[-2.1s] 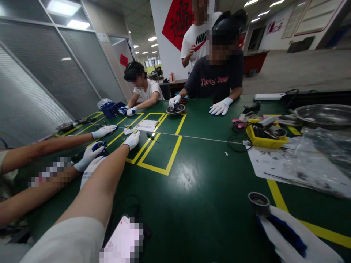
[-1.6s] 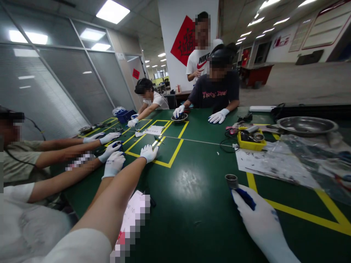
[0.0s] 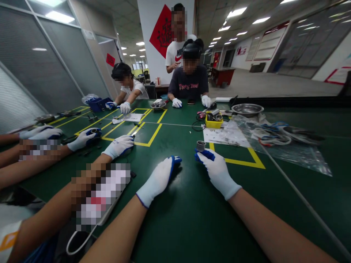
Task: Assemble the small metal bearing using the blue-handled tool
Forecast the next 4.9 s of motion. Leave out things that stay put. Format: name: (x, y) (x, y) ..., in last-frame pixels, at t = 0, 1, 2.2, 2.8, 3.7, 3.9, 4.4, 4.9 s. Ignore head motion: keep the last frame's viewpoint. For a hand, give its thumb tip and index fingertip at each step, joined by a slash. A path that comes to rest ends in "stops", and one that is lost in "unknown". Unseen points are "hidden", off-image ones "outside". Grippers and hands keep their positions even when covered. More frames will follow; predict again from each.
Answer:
cylindrical metal bearing housing: (201, 146) (200, 155) (202, 154) (197, 165) (191, 173) stops
right hand: (195, 152)/(196, 151) (195, 159)/(191, 157) (193, 156)/(192, 154) (187, 167)/(191, 169) (179, 177)/(183, 177) stops

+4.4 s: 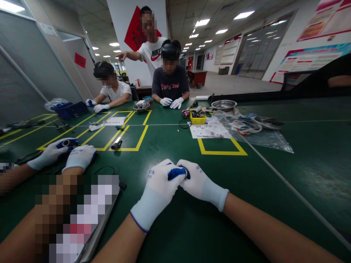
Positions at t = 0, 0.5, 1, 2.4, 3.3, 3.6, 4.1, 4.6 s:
cylindrical metal bearing housing: (185, 173) (185, 171) (185, 172) (187, 166) (187, 168) (186, 171) stops
left hand: (181, 174)/(183, 180) (182, 172)/(184, 177) (180, 173)/(179, 169) (164, 160)/(166, 160) (181, 170)/(182, 167) (183, 173)/(186, 171) (182, 174)/(183, 177) (181, 174)/(180, 177)
right hand: (174, 178)/(176, 178) (175, 177)/(177, 177) (175, 177)/(177, 177) (179, 169)/(180, 168) (177, 174)/(180, 173) (176, 175)/(177, 175) stops

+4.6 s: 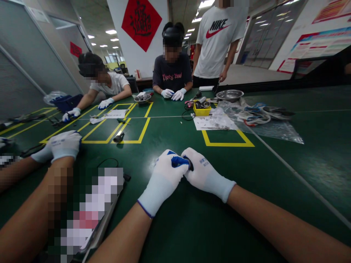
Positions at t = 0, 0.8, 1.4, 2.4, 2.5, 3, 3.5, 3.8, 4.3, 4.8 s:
cylindrical metal bearing housing: (189, 164) (189, 162) (189, 162) (193, 160) (194, 160) (197, 159) (192, 161) (191, 163) (192, 160) (195, 156)
left hand: (185, 166)/(185, 169) (186, 163)/(185, 168) (186, 163)/(185, 166) (188, 164)/(192, 164) (188, 164)/(194, 162) (190, 166)/(195, 157) (189, 170)/(194, 164) (187, 170)/(191, 167) (187, 166)/(190, 158) (189, 166)/(192, 159)
right hand: (182, 167)/(182, 166) (183, 165)/(182, 165) (184, 165)/(183, 165) (184, 161)/(186, 163) (185, 160)/(187, 162) (186, 160)/(189, 162) (184, 162)/(186, 165) (181, 165)/(183, 167) (182, 163)/(185, 164) (186, 155)/(188, 156)

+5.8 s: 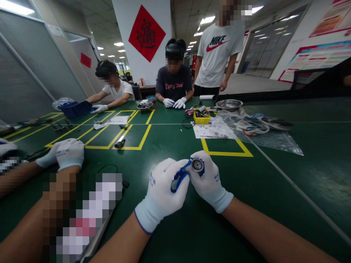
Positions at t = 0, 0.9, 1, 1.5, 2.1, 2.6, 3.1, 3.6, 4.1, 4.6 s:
cylindrical metal bearing housing: (197, 166) (194, 170) (194, 169) (194, 168) (192, 168) (191, 168) (190, 170) (189, 172) (191, 168) (190, 168)
left hand: (186, 176)/(189, 162) (189, 178)/(192, 169) (189, 178)/(192, 169) (189, 177)/(192, 169) (187, 172)/(189, 168) (185, 174)/(189, 169) (186, 179)/(191, 173) (185, 179)/(188, 179) (185, 177)/(190, 172) (186, 178)/(190, 173)
right hand: (188, 164)/(190, 161) (186, 166)/(188, 169) (185, 167)/(188, 169) (186, 167)/(188, 168) (185, 166)/(186, 168) (185, 169)/(185, 169) (183, 171)/(184, 172) stops

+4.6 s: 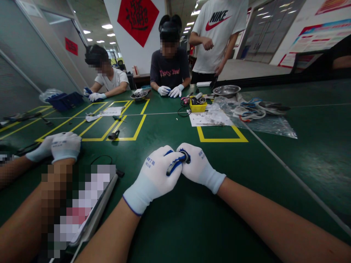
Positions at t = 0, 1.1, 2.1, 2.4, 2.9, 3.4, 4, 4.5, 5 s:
cylindrical metal bearing housing: (184, 156) (186, 152) (189, 148) (188, 148) (185, 155) (184, 160) (183, 162) stops
left hand: (180, 165)/(184, 160) (172, 151)/(173, 152) (173, 156)/(176, 149) (173, 156)/(177, 151) (173, 154)/(175, 152) (181, 163)/(181, 165) (181, 164)/(182, 166) (178, 163)/(181, 165) (178, 160)/(177, 162)
right hand: (176, 159)/(179, 161) (174, 154)/(172, 153) (174, 152)/(178, 154) (174, 154)/(179, 156) (175, 159)/(176, 160) (172, 164)/(173, 163) (172, 165)/(172, 165) (173, 163)/(173, 163) (175, 160)/(174, 160)

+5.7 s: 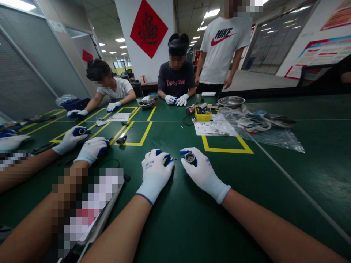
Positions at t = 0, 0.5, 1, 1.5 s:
left hand: (170, 161)/(168, 157) (169, 159)/(169, 159) (182, 160)/(184, 159) (185, 162)/(186, 159)
right hand: (182, 159)/(180, 154) (179, 162)/(180, 161) stops

